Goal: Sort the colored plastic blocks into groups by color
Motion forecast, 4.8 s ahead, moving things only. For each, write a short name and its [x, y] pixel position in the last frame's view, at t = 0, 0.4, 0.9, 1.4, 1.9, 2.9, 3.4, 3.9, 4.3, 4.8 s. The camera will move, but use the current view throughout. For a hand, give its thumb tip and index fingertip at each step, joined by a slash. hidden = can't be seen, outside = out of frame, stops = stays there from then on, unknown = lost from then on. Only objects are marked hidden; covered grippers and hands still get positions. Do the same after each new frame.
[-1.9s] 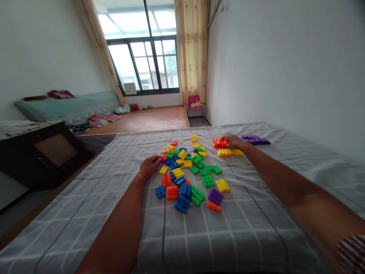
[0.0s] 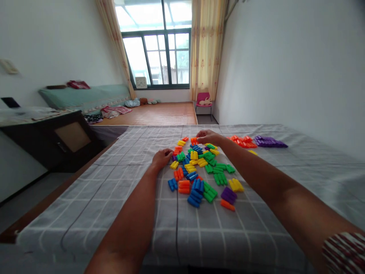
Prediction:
orange plastic block: [194, 141] [240, 134] [251, 139] [248, 139] [248, 140] [245, 136] hidden hidden hidden hidden
orange plastic block: [178, 149] [178, 149] [178, 149] [178, 149] [178, 149] [178, 149] [178, 149] [177, 149] [212, 136] [248, 140]
right hand: [196, 141]/[197, 138] [242, 133]/[240, 132] [248, 142]/[246, 140] [250, 143]/[247, 140] [247, 144]/[245, 142] [243, 138]/[243, 137] [228, 132]/[225, 131] [179, 150]/[176, 149] [212, 137]/[212, 134] [246, 141]/[247, 140]

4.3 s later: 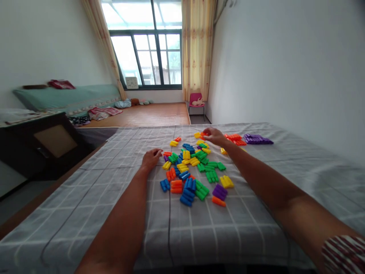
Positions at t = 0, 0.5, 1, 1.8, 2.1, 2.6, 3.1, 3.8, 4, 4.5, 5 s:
orange plastic block: [204, 135] [238, 138] hidden hidden hidden hidden hidden hidden hidden hidden hidden
orange plastic block: [167, 154] [167, 154] [167, 154] [168, 150] [212, 132] [245, 138] hidden hidden hidden hidden hidden
orange plastic block: [171, 174] [171, 174] [171, 174] [171, 174] [171, 174] [171, 174] [171, 174] [170, 172] [185, 156] [248, 137] [253, 138]
right hand: [204, 137]/[204, 134] [236, 139]/[237, 139] [236, 131]/[236, 133] [169, 152]/[167, 149] [212, 133]/[213, 131] [242, 139]/[243, 139] [225, 133]/[223, 132] [174, 169]/[169, 171] [189, 153]/[184, 153] [243, 140]/[243, 138] [250, 139]/[256, 137]

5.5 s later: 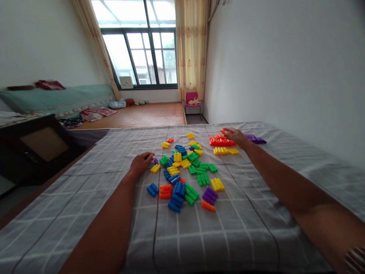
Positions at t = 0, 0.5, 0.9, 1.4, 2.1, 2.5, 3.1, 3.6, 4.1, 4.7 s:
orange plastic block: [225, 132] [217, 135] hidden hidden hidden hidden hidden hidden hidden hidden
small orange plastic block: [170, 141] [170, 141] [170, 141] [172, 141] [226, 131] hidden hidden hidden hidden hidden
orange plastic block: [165, 192] [165, 192] [165, 192] [165, 192] [165, 192] [165, 192] [165, 182] [227, 133] [242, 135] [235, 139]
right hand: [225, 133]/[223, 130] [216, 137]/[213, 134] [192, 136]/[189, 135] [172, 144]/[170, 142] [227, 137]/[223, 132] [211, 137]/[207, 133] [164, 187]/[158, 185] [221, 129]/[224, 130] [242, 137]/[241, 131] [236, 142]/[230, 135]

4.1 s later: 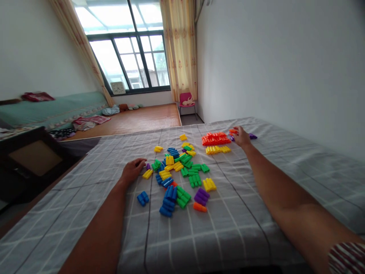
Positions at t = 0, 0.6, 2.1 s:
orange plastic block: [233, 132] [227, 137] hidden
orange plastic block: [175, 184] [175, 184] [171, 176]
right hand: [233, 134]/[232, 129] [228, 140]/[222, 133] [173, 182]/[170, 176]

